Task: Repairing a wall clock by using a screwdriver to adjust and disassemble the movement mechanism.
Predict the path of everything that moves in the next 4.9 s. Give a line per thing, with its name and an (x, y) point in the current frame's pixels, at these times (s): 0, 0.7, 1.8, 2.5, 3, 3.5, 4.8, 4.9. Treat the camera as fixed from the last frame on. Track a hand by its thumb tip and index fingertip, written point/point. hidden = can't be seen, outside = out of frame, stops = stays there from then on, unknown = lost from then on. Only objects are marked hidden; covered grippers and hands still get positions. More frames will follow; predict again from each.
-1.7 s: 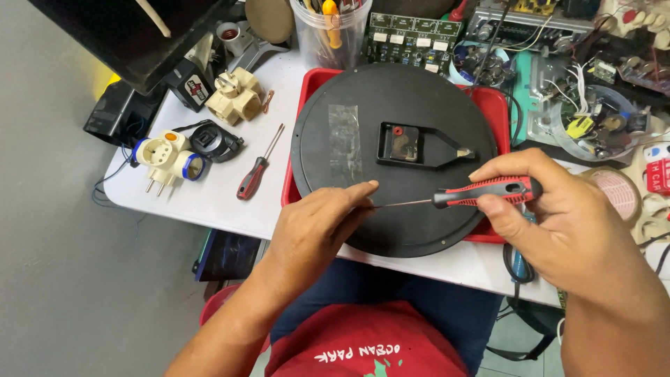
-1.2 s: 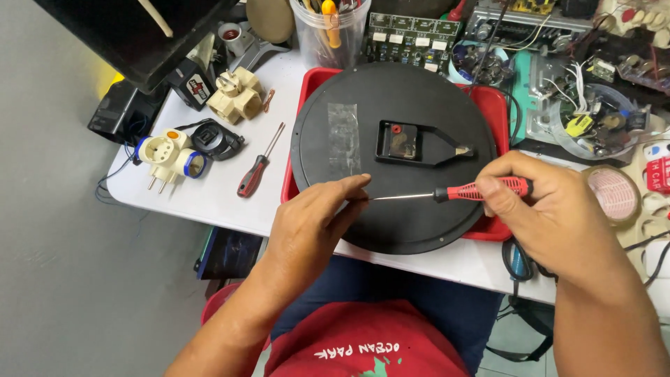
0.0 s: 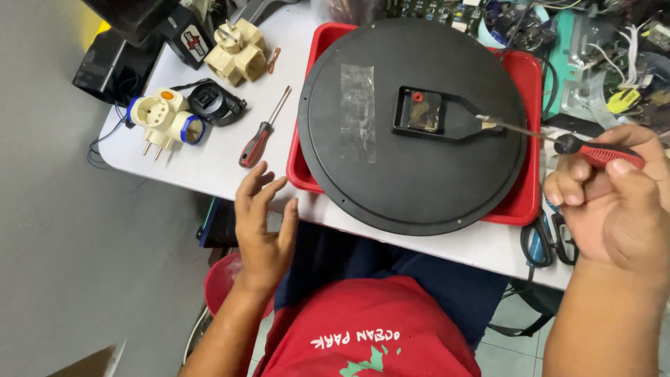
red and black ribbed screwdriver: (581, 148) (433, 159) (391, 169) (374, 171) (361, 165) (358, 166) (367, 176) (365, 188)
small silver screw: (481, 117) (349, 191) (335, 178) (334, 189) (345, 199) (344, 200) hidden hidden
left hand: (291, 200)/(284, 180) (352, 219)/(310, 164) (361, 222)/(313, 164) (355, 215)/(324, 173) (345, 207)/(342, 197) (346, 208)/(341, 198) (361, 203)/(361, 186) (366, 205)/(361, 189)
right hand: (606, 167)/(606, 145) (441, 154)/(438, 140) (387, 175)/(391, 160) (368, 181)/(369, 157) (352, 181)/(355, 158) (349, 184)/(353, 159) (365, 177)/(408, 169) (351, 166)/(416, 170)

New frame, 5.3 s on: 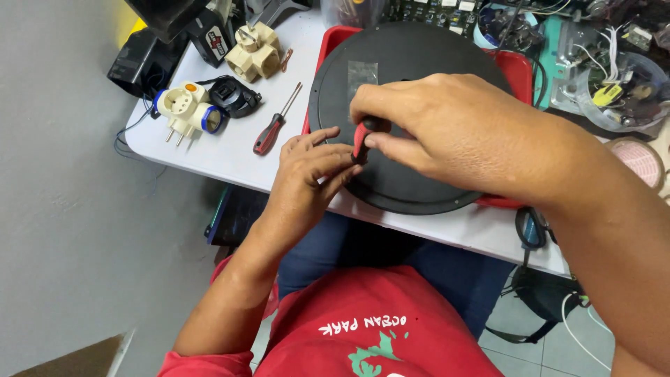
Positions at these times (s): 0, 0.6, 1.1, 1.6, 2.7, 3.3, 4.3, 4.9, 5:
left hand: (360, 170)/(359, 165) (357, 173)/(347, 173) (374, 191)/(379, 217) (374, 193)/(374, 220) stops
right hand: (372, 143)/(371, 130) (374, 151)/(369, 143) (384, 145)/(374, 143) (358, 128)/(392, 123) (355, 126)/(372, 121) (371, 150)/(373, 138) (367, 147)/(372, 136) (356, 150)/(378, 131) (356, 150)/(377, 128)

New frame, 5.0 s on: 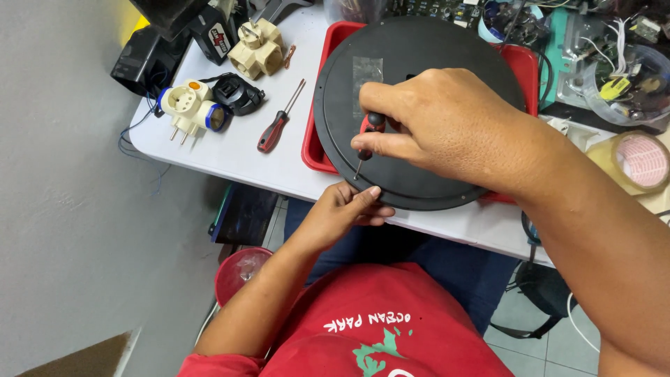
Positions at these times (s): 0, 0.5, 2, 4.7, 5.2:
red and black ribbed screwdriver: (368, 132) (372, 128) (548, 268) (487, 250) (493, 272)
round black wall clock: (420, 113) (420, 112) (421, 113) (420, 136) (419, 141)
small silver screw: (356, 177) (356, 177) hidden (540, 181) (540, 181)
left hand: (379, 189)/(375, 215) (378, 189)/(380, 214) (356, 172)/(351, 200) (205, 76)/(199, 96) (368, 30)/(352, 42)
right hand: (359, 144)/(380, 122) (363, 140)/(390, 129) (557, 247)/(535, 270) (483, 211)/(473, 206) (477, 220)/(483, 249)

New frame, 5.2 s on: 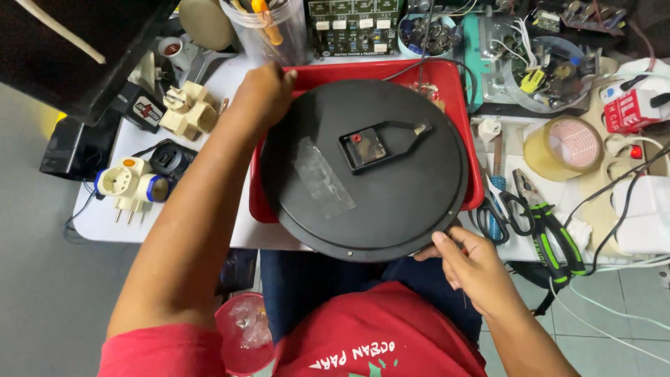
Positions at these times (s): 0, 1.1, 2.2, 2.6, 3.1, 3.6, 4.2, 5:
red and black ribbed screwdriver: (461, 285) (481, 144) (526, 115) (507, 106) (505, 107) (566, 86) (611, 129) (606, 236)
round black wall clock: (364, 169) (349, 134) (394, 140) stops
left hand: (293, 72)/(283, 83) (259, 115)/(224, 136) (305, 189)/(289, 157) (304, 174)/(297, 149) (302, 176)/(306, 154) (264, 112)/(266, 113) (280, 108)/(279, 117) (228, 135)/(223, 136)
right hand: (436, 235)/(447, 263) (458, 142)/(455, 154) (501, 118)/(491, 111) (495, 113)/(487, 101) (490, 112)/(487, 101) (529, 77)/(515, 62) (565, 118)/(551, 99) unknown

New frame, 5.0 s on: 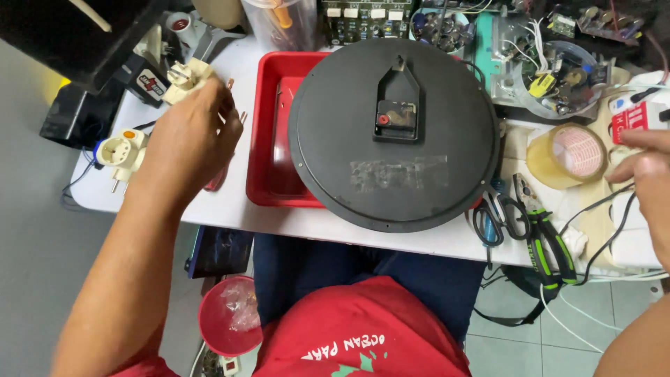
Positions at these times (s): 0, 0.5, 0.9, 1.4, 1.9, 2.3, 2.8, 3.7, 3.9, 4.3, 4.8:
red and black ribbed screwdriver: (603, 247) (594, 308) (517, 306) (476, 298) (458, 292) (467, 299) (488, 287) (491, 256) (489, 252) (478, 242) (464, 227)
small silver screw: hidden (261, 236) (331, 265) (367, 282) (369, 246) (362, 226) (382, 232) (393, 239) (395, 239) (396, 238) (395, 232)
left hand: (229, 114)/(224, 115) (255, 251)/(263, 232) (318, 276)/(331, 263) (364, 286)/(363, 280) (366, 248)/(360, 247) (359, 226)/(353, 228) (380, 230)/(372, 231) (392, 240)/(387, 231) (392, 236)/(389, 232) (391, 235)/(391, 229) (388, 231)/(389, 227)

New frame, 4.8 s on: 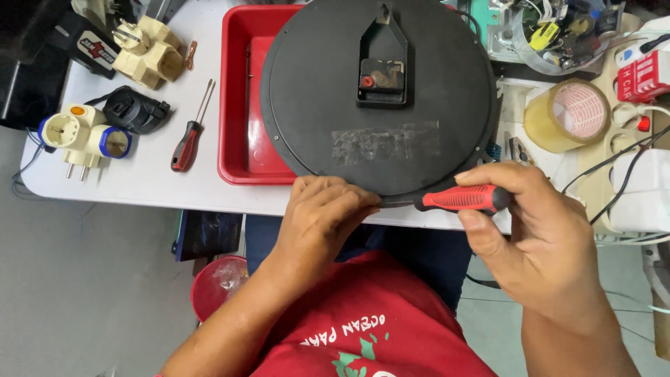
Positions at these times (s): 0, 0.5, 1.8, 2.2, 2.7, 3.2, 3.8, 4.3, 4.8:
red and black ribbed screwdriver: (455, 199) (413, 145) (405, 175) (400, 198) (396, 193) (389, 169) (391, 173) (387, 177) (397, 176)
small silver screw: (380, 206) (385, 200) (378, 206) (376, 211) (369, 221) (368, 216) stops
left hand: (373, 206)/(374, 202) (382, 206)/(382, 195) (376, 203)/(374, 202) (377, 205)/(371, 203) (360, 243)/(348, 245) (379, 217)/(390, 206) stops
right hand: (469, 210)/(469, 178) (416, 158)/(403, 137) (407, 192)/(393, 167) (402, 220)/(389, 191) (408, 204)/(383, 179) (370, 174)/(413, 170) (385, 166)/(404, 152) (391, 187)/(390, 163) (388, 165)/(429, 169)

